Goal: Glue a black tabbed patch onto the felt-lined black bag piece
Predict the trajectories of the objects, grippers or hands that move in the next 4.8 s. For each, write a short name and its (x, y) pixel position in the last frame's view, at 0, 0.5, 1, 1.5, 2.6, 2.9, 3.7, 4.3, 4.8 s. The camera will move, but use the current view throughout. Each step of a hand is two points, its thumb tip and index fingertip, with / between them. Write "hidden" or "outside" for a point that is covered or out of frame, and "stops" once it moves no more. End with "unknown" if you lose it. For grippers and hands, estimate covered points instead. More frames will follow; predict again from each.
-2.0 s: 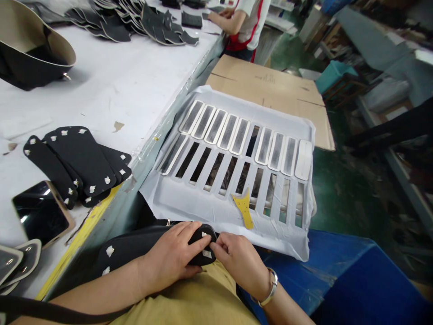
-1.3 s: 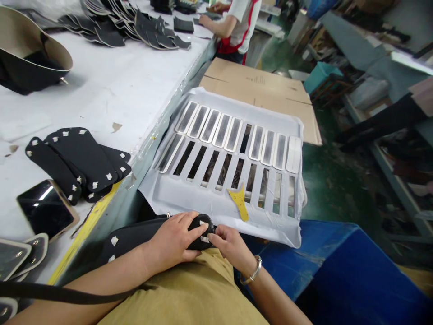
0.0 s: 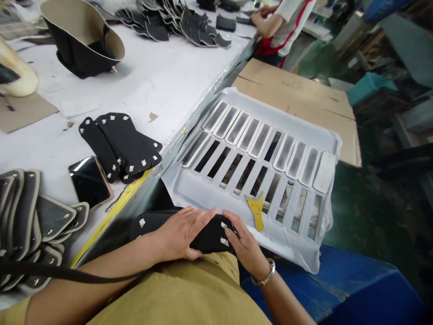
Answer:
black bag piece with tabbed patch: (184, 232) (183, 234) (187, 233) (184, 233) (169, 231) stops
left hand: (199, 252)/(216, 212) (198, 250)/(215, 212) (172, 249)/(185, 205) (174, 250)/(188, 207) (147, 246)/(153, 202) (145, 248)/(151, 203) (122, 226)/(125, 229) (128, 225)/(126, 231) (128, 224)/(126, 231)
right hand: (228, 229)/(223, 215) (213, 256)/(210, 218) (214, 251)/(209, 217) (181, 261)/(187, 212) (179, 247)/(177, 213) (156, 245)/(158, 213) (158, 243)/(156, 212) (155, 245)/(155, 212) (154, 243)/(156, 212)

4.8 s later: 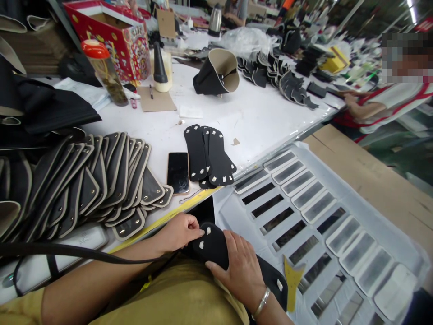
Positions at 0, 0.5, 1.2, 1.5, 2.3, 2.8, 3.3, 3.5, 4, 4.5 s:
black bag piece with tabbed patch: (237, 262) (236, 264) (236, 260) (236, 262) (238, 266) (238, 269) (237, 268) (237, 267) (241, 273) (236, 267)
left hand: (204, 231)/(197, 235) (203, 233)/(197, 235) (204, 233)/(208, 224) (204, 234)/(211, 225) (206, 236)/(210, 226) (209, 237)/(208, 226) (205, 243)/(206, 224) (208, 241)/(206, 224) (204, 248)/(207, 225) (216, 266)/(223, 229)
right hand: (212, 261)/(224, 233) (210, 260)/(222, 230) (213, 239)/(221, 236) (216, 233)/(219, 235) (228, 277)/(225, 254) (268, 314)/(265, 284) (290, 304)/(285, 281) (293, 298)/(283, 279) (284, 300)/(287, 275) (246, 287)/(256, 254)

